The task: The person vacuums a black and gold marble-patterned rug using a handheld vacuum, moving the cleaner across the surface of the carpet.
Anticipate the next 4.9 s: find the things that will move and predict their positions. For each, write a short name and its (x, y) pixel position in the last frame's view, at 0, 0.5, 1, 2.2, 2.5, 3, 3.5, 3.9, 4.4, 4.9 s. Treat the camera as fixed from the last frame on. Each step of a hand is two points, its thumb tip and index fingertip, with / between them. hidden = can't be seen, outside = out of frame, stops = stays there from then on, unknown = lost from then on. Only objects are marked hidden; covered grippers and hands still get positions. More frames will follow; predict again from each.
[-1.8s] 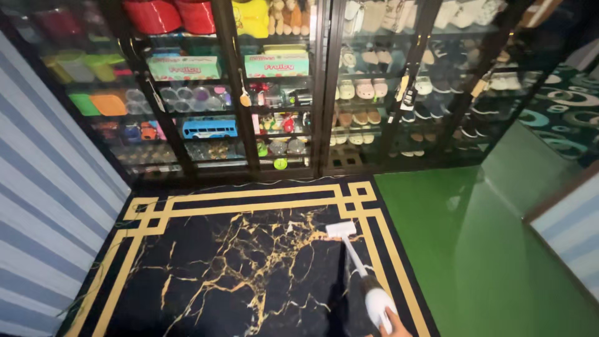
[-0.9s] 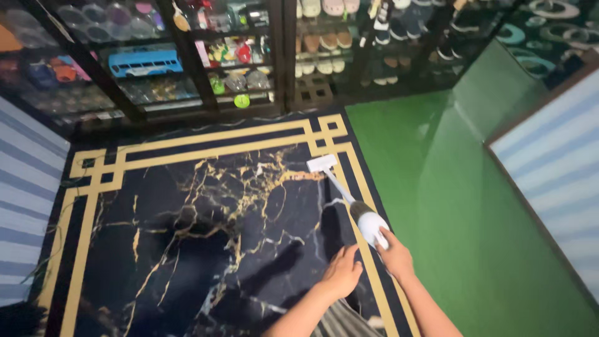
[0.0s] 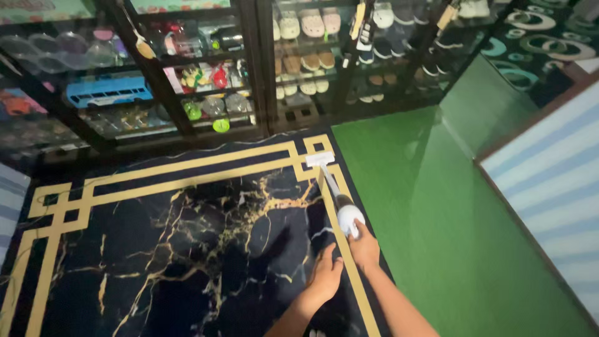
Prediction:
white handheld stick vacuum: (343, 202) (338, 191) outside (368, 284) outside outside (397, 325) outside outside outside
left hand: (340, 257)/(333, 242) (330, 264)/(323, 249) outside outside outside outside outside outside outside outside
right hand: (350, 235)/(356, 220) (347, 219)/(354, 205) outside (382, 320)/(388, 299) outside outside outside outside outside outside

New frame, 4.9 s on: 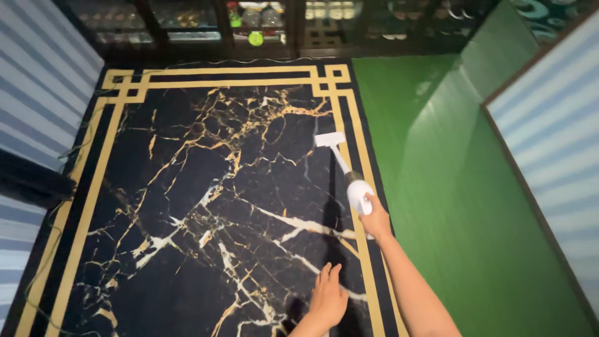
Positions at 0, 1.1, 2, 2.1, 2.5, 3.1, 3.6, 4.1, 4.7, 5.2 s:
white handheld stick vacuum: (353, 179) (317, 301) (299, 157) (299, 168) (282, 265) (249, 274) (247, 162) (226, 241) (213, 283) (197, 163)
left hand: (341, 291)/(336, 266) (320, 325)/(316, 304) (306, 258)/(301, 243) (308, 261)/(301, 245) (295, 310)/(288, 291) outside/(258, 313) (221, 252)/(220, 242) (207, 311)/(206, 293) (210, 331)/(211, 308) (177, 252)/(174, 238)
right hand: (362, 216)/(368, 195) outside (314, 193)/(315, 170) (311, 207)/(314, 182) (305, 329)/(306, 288) (261, 334)/(270, 299) (261, 196)/(264, 175) (241, 296)/(250, 261) outside/(247, 302) (206, 198)/(217, 176)

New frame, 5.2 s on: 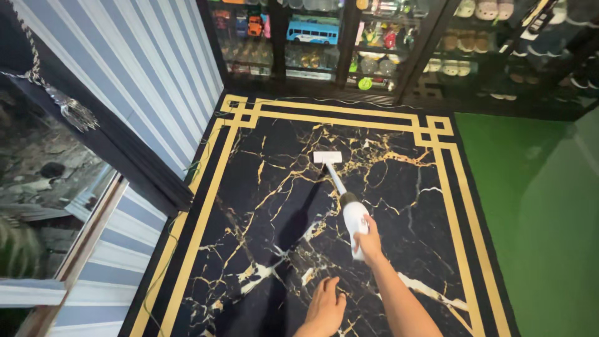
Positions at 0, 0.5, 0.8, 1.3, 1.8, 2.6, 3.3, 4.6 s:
white handheld stick vacuum: (347, 199) (339, 271) outside (302, 311) (302, 211) outside (276, 253) outside
left hand: (342, 295)/(335, 277) outside/(326, 334) outside outside (281, 306)/(273, 291) outside outside/(268, 321) outside
right hand: (355, 238)/(364, 216) (348, 328)/(358, 293) outside outside (312, 243)/(320, 223) outside (285, 292)/(295, 266) outside

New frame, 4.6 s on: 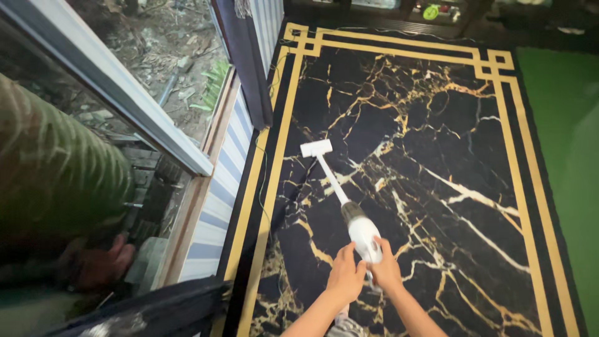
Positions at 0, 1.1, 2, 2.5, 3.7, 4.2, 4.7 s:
white handheld stick vacuum: (351, 211) (323, 234) (299, 148) (291, 168) (276, 188) (344, 285) (358, 319)
left hand: (363, 264)/(352, 244) (326, 272)/(312, 252) (303, 227)/(294, 217) (291, 247)/(281, 234) (285, 264)/(273, 249) (328, 323)/(317, 299) outside/(345, 328)
right hand: (367, 266)/(378, 237) (345, 292)/(351, 259) (309, 180)/(316, 161) (302, 204)/(310, 182) (283, 227)/(291, 206) outside/(377, 318) outside

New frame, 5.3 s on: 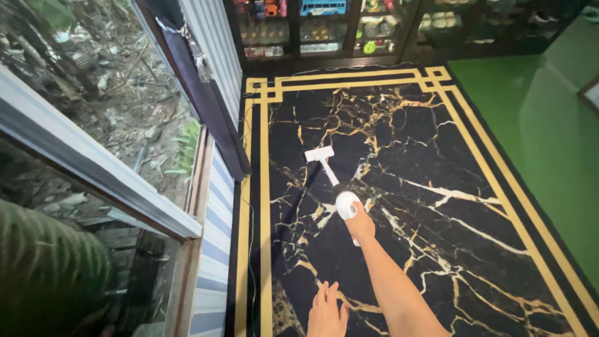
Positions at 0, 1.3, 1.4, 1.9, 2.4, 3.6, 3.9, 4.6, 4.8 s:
white handheld stick vacuum: (340, 190) (393, 232) (391, 215) (422, 262) outside (455, 230) (492, 316) (465, 203) (457, 172)
left hand: (345, 305)/(334, 284) (412, 329)/(389, 300) (416, 323)/(389, 295) outside/(398, 316) outside (463, 317)/(439, 286) outside/(483, 322) (492, 274)/(475, 251) (487, 256)/(478, 244)
right hand: (350, 220)/(355, 201) (400, 268)/(408, 253) (402, 246)/(408, 232) (442, 306)/(447, 288) outside (479, 277)/(478, 253) outside (477, 242)/(479, 224) (469, 205)/(470, 189)

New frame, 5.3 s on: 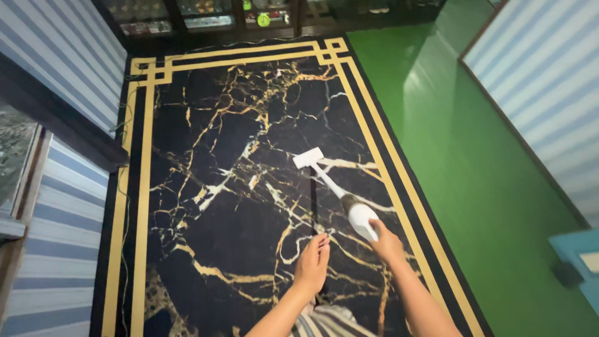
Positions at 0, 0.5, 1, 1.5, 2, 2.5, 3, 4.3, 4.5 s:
white handheld stick vacuum: (350, 201) (367, 269) (355, 159) (377, 167) (399, 245) (378, 156) (386, 139) (413, 143) (415, 133)
left hand: (327, 246)/(325, 235) (368, 281)/(356, 267) (359, 220)/(347, 212) (369, 226)/(356, 217) (396, 268)/(382, 254) (392, 219)/(374, 209) (399, 198)/(380, 191) (442, 227)/(421, 219) (440, 215)/(420, 208)
right hand: (372, 241)/(372, 222) (384, 323)/(387, 295) (365, 190)/(366, 175) (393, 201)/(394, 182) (431, 304)/(433, 276) (394, 187)/(395, 174) (401, 164)/(402, 152) (430, 167)/(433, 157) (430, 157)/(432, 144)

